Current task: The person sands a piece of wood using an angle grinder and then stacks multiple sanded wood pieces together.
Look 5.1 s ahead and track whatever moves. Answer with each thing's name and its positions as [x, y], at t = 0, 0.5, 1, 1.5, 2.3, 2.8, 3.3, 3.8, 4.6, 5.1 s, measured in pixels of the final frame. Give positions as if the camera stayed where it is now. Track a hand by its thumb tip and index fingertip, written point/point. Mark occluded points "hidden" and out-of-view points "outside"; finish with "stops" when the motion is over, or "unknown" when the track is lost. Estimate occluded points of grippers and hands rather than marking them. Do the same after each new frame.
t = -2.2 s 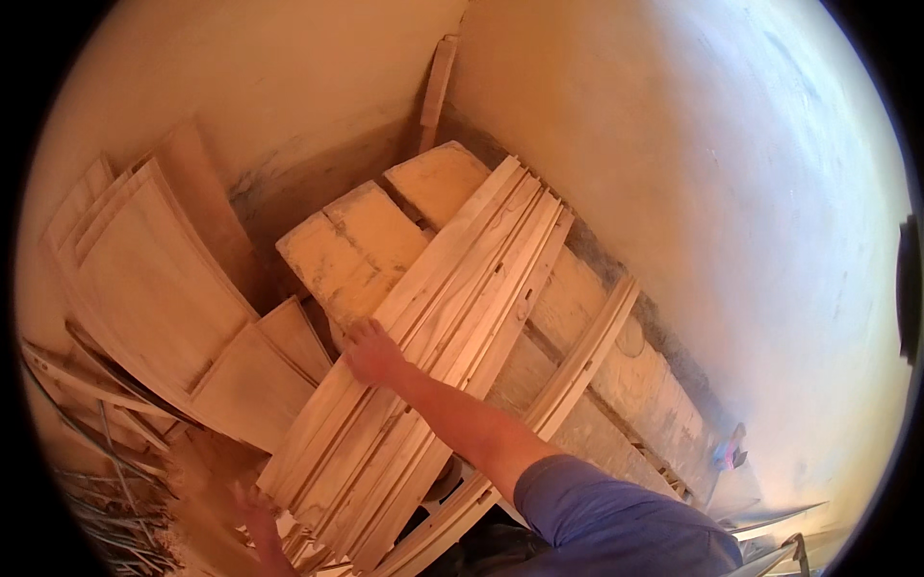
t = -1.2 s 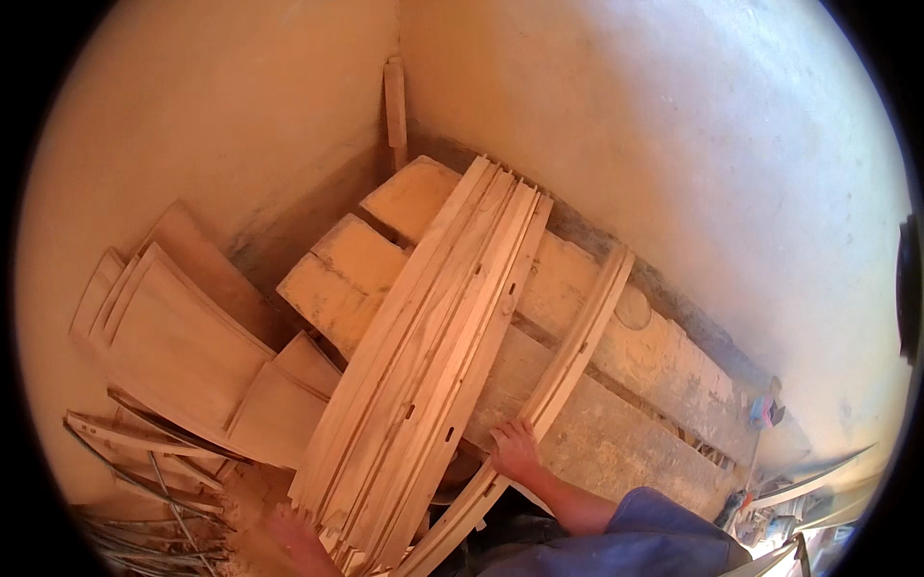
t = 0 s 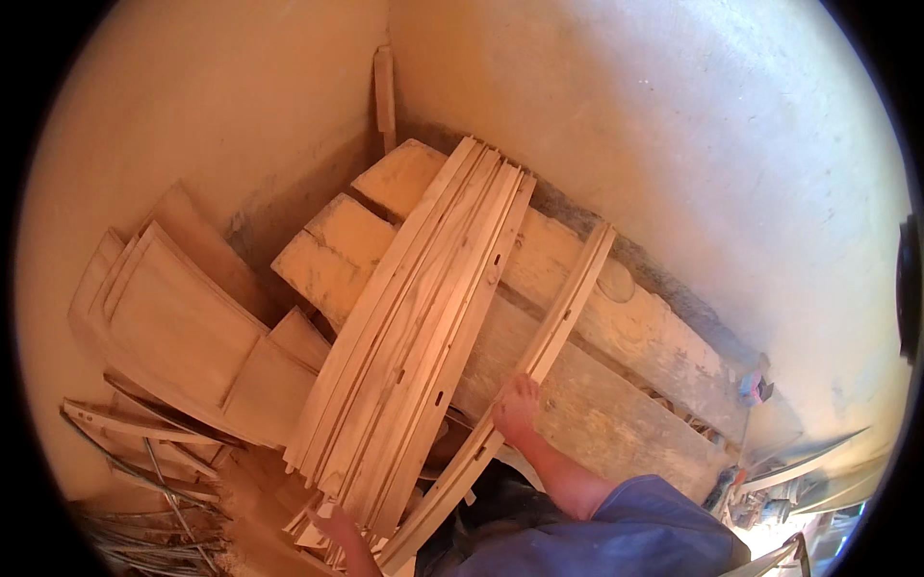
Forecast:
pair of grooved wooden rails: [520, 387] [503, 420] [519, 414] [527, 403] [529, 431] [515, 513] [508, 558] outside outside outside
left hand: [338, 507]/[312, 501] [360, 515]/[346, 504] [411, 542]/[385, 532] [442, 512]/[422, 500] [480, 549]/[465, 526] [518, 575]/[483, 557] outside outside outside outside
right hand: [505, 399]/[513, 382] [512, 405]/[508, 404] [481, 467]/[470, 460] [482, 469]/[476, 464] [549, 424]/[524, 424] [520, 399]/[498, 404] [447, 481]/[429, 490] outside outside outside

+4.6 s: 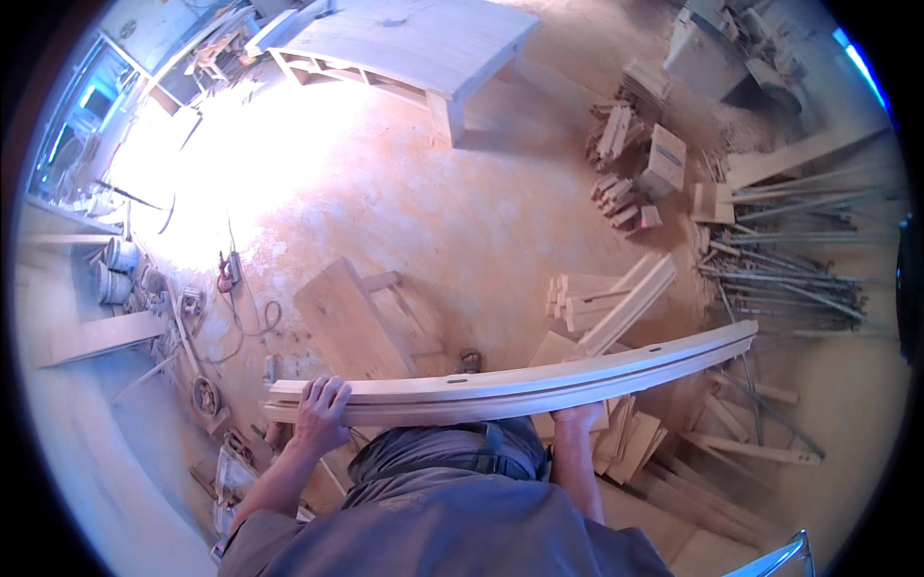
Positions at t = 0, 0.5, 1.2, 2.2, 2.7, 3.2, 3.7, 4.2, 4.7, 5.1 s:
pair of grooved wooden rails: [520, 392] [527, 305] [485, 175] [408, 57] [423, 36] hidden hidden hidden hidden hidden
left hand: [345, 419]/[348, 389] [345, 412]/[338, 379] [367, 338]/[352, 321] [408, 115]/[393, 116] [426, 84]/[406, 98] [480, 173]/[469, 194] [570, 219]/[573, 232] [583, 356]/[593, 361] [634, 485]/[628, 483] [660, 521]/[663, 501]
right hand: [605, 380]/[588, 361] [586, 282]/[560, 269] [525, 160]/[505, 161] [414, 61]/[408, 69] [436, 78]/[443, 82] [437, 111]/[441, 111] [435, 184]/[438, 178] [372, 327]/[374, 324] [438, 518]/[437, 516] [473, 558]/[473, 553]

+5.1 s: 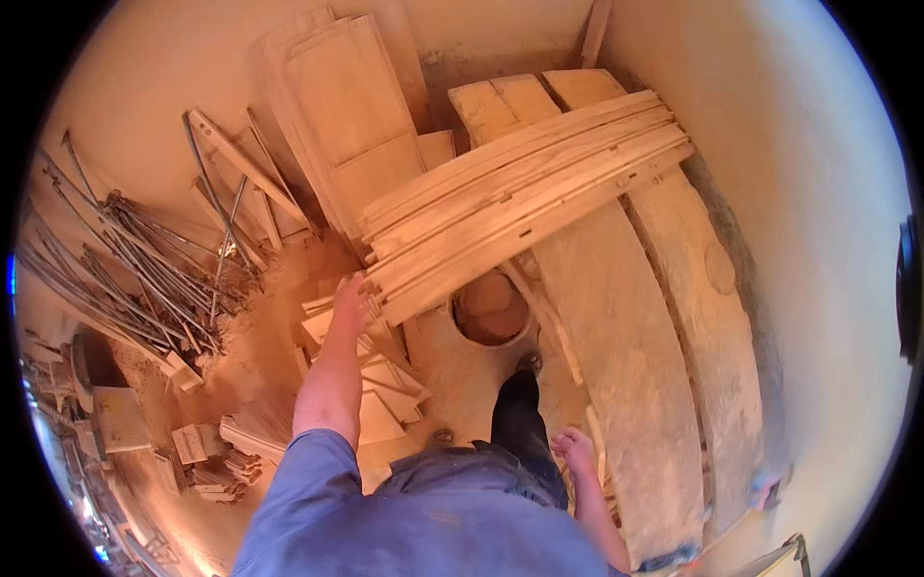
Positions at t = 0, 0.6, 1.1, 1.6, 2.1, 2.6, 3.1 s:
bundle of grooved wooden rails: [527, 202] [532, 227] [526, 202] [556, 204] [576, 213] [563, 243] [571, 242]
single long wooden rail: [498, 149] [498, 149] [498, 149] [498, 149] [498, 149] [498, 149] [548, 135]
left hand: [359, 276]/[348, 280] [389, 305]/[365, 287] [435, 248]/[429, 211] [420, 303]/[410, 260] [457, 357]/[444, 316] [464, 266]/[446, 228] [443, 224]/[436, 210]
right hand: [557, 440]/[555, 433] [537, 299]/[534, 298] [489, 204]/[480, 203] [520, 220]/[508, 218] [553, 254]/[546, 258] [557, 268]/[564, 265] [543, 288]/[541, 292]

